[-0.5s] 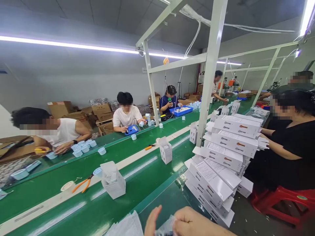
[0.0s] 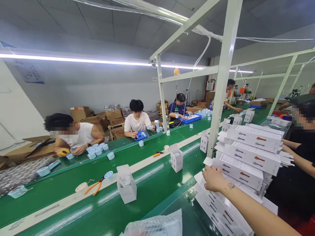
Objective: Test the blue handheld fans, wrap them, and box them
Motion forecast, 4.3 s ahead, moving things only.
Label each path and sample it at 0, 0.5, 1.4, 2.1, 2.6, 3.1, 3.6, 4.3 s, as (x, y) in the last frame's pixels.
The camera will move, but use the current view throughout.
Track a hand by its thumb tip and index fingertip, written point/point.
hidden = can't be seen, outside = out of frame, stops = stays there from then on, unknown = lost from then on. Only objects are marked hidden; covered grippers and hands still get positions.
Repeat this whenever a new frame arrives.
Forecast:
bubble wrap bag: hidden hidden (171, 229) (147, 202) hidden hidden hidden hidden
white product box: (207, 184) (173, 188) (159, 225) (155, 203) (129, 202) (105, 201) stops
right hand: (209, 185)/(205, 178) (173, 206)/(170, 196) outside/(166, 217) (145, 221)/(138, 198) unknown

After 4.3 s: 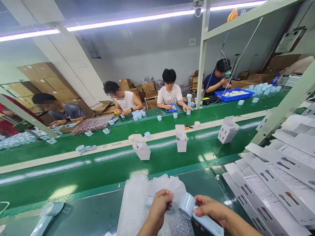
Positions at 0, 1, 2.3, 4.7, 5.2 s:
light blue handheld fan: (199, 215) (210, 231) (176, 167) hidden hidden
bubble wrap bag: (177, 216) (205, 223) (165, 167) (128, 154) (132, 151)
white product box: hidden hidden (201, 170) (131, 158) (135, 154)
left hand: (177, 196)/(176, 202) (196, 211)/(201, 211) (160, 164)/(158, 161) outside (54, 232)/outside
right hand: (194, 214)/(191, 206) (198, 205)/(202, 204) (206, 178)/(207, 179) (114, 165)/(120, 152) (105, 193)/(112, 195)

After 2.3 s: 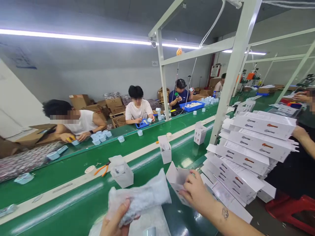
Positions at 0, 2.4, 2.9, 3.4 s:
bubble wrap bag: (140, 198) (87, 198) (96, 189) (96, 189)
white product box: (180, 184) (92, 202) (101, 191) (101, 191)
light blue handheld fan: outside outside outside (132, 228)
right hand: (183, 192)/(184, 193) (54, 230)/(68, 202) outside (128, 231)/(127, 228)

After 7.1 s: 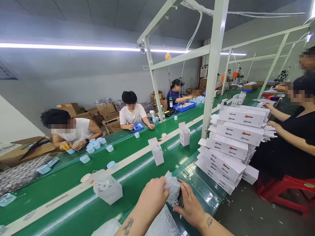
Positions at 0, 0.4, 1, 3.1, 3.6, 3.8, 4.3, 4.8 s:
bubble wrap bag: (172, 187) (178, 184) (182, 187) hidden hidden hidden hidden hidden
white product box: (179, 195) (175, 194) (176, 198) (112, 196) stops
left hand: (164, 189)/(166, 192) (171, 191)/(175, 192) (177, 197)/(179, 181) unknown
right hand: (178, 208)/(178, 185) (178, 202)/(177, 172) (181, 204)/(177, 184) unknown

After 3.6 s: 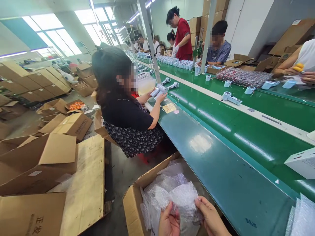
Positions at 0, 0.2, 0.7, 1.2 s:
bunch of bubble wrap bags: (180, 200) (183, 198) (184, 213) (213, 198)
left hand: (172, 203)/(168, 204) (168, 204)/(161, 195) (164, 213)/(160, 205) (186, 211)/(193, 210)
right hand: (195, 200)/(194, 204) (201, 196)/(200, 197) (207, 210)/(207, 187) (228, 185)/(225, 178)

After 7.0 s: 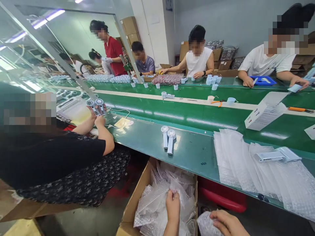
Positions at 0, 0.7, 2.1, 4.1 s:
bunch of bubble wrap bags: (209, 225) outside hidden outside
left hand: (178, 192)/(179, 193) outside (159, 190)/(158, 194) outside/(284, 156)
right hand: (216, 221)/(209, 218) (242, 228)/(233, 210) unknown

